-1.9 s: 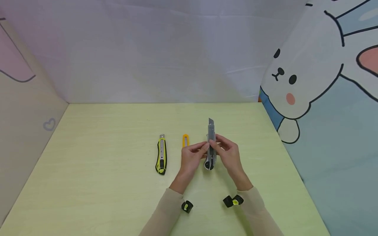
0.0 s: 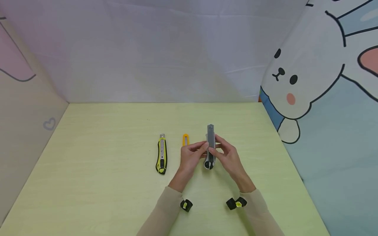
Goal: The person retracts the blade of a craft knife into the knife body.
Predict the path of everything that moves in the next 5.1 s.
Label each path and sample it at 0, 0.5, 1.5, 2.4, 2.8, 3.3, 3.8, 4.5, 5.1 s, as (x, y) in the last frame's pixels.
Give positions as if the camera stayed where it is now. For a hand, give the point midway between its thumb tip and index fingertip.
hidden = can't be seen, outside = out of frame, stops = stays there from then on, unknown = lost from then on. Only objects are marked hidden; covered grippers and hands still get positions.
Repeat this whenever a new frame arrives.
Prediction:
right hand: (210, 141) (210, 143) (210, 143) (214, 143) (214, 144) (214, 146) (213, 147) (212, 148) (215, 147)

